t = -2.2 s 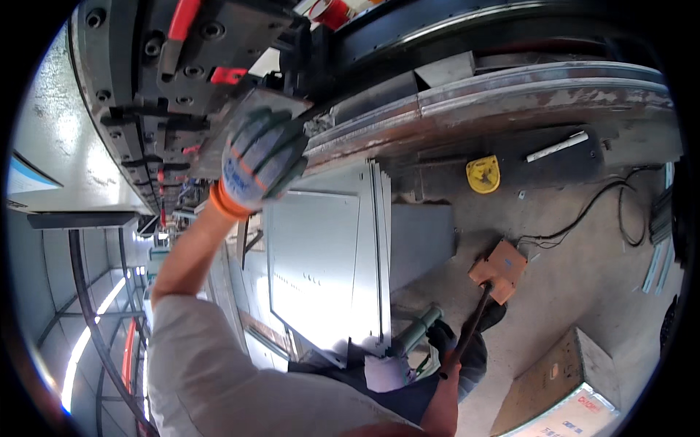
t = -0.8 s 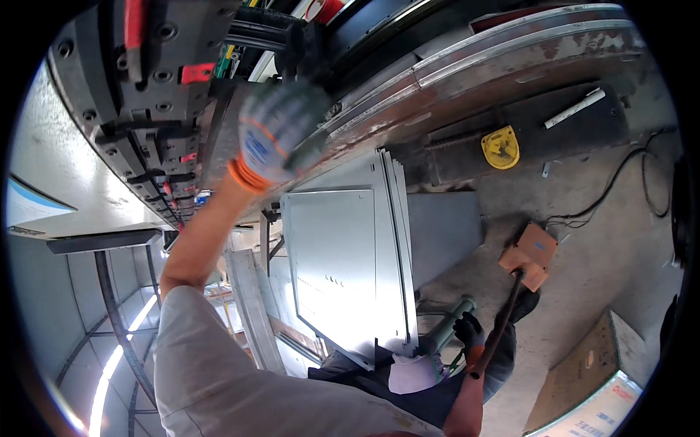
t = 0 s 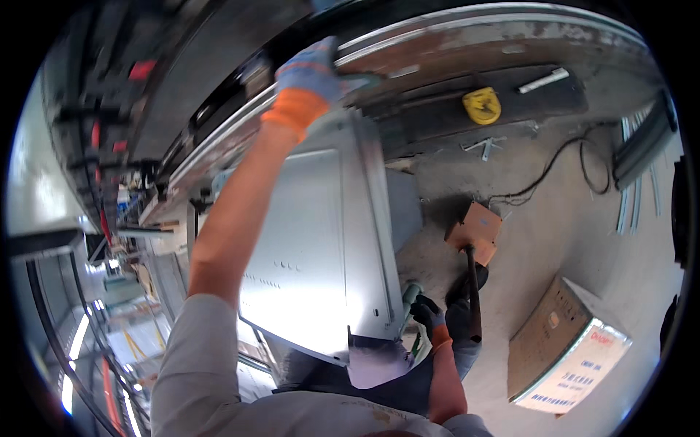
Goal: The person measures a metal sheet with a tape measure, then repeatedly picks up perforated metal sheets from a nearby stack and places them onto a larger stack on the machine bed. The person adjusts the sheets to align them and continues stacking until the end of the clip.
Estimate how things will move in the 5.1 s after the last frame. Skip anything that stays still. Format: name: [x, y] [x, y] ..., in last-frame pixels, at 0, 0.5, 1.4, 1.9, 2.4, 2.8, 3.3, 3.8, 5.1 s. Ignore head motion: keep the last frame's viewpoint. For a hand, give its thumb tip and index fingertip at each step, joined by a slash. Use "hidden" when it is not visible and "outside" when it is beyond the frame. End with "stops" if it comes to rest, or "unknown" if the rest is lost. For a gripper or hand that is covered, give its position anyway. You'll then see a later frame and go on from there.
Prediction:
perforated metal sheet: [297, 249] [297, 249] [297, 249] [297, 249] [297, 249] [271, 274] [300, 319] [373, 295] [360, 318]
left hand: [357, 81]/[332, 41] [372, 70]/[340, 42] unknown
right hand: [421, 305]/[419, 297] [438, 290]/[435, 282] [439, 289]/[440, 281] [436, 293]/[436, 285] [359, 363]/[355, 343] [352, 353]/[346, 340] [369, 397]/[358, 372] [416, 382]/[431, 361] [419, 402]/[425, 380]

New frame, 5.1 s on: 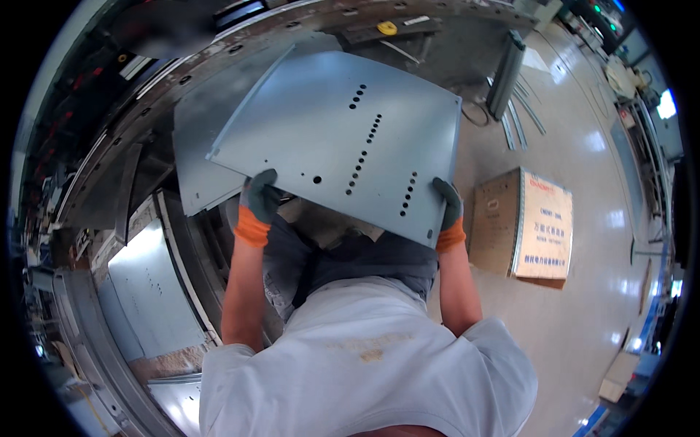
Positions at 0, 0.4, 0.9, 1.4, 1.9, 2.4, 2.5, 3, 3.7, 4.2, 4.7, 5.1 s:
perforated metal sheet: [348, 137] [298, 114] [275, 83] [272, 70] [278, 60] stops
left hand: [271, 174]/[275, 167] [210, 194]/[218, 177] [213, 164]/[213, 153] [223, 145]/[226, 139] [234, 128]/[239, 120] [231, 127]/[235, 121] [231, 125]/[235, 119] [231, 128]/[237, 120] [232, 125]/[237, 121] [238, 121]/[244, 116] [233, 126]/[239, 121] [232, 126]/[238, 122]
right hand: [440, 183]/[429, 172] [411, 136]/[393, 127] [379, 62]/[366, 64] [410, 49]/[373, 46] [394, 64]/[382, 59] [395, 62]/[383, 58] [395, 63]/[383, 58] [393, 62]/[379, 58] [394, 62]/[381, 56] [399, 63]/[388, 59] [393, 61]/[382, 56] [392, 60]/[381, 56]

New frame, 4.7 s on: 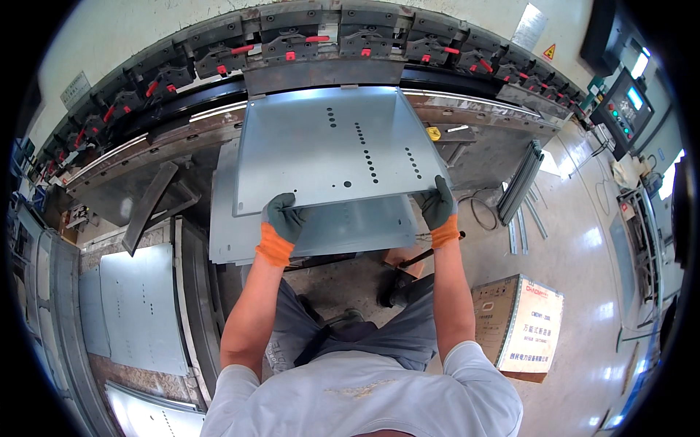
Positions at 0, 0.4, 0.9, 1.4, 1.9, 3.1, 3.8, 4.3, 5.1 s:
perforated metal sheet: [336, 141] [336, 141] [332, 142] [332, 140] [344, 88] [377, 73] [379, 90] [330, 195] [321, 212]
left hand: [286, 197]/[292, 194] [284, 197]/[291, 195] [289, 195]/[295, 195] [288, 194]/[294, 196] [250, 94]/[284, 99] [299, 86]/[302, 54] [296, 113]/[306, 84] [287, 259]/[297, 234] [268, 259]/[270, 233]
right hand: [440, 178]/[431, 171] [439, 177]/[430, 170] [442, 177]/[431, 169] [442, 178]/[431, 169] [457, 178]/[439, 165] [424, 271]/[410, 267] [427, 271]/[417, 268] [426, 276]/[416, 270] [425, 267]/[402, 259]

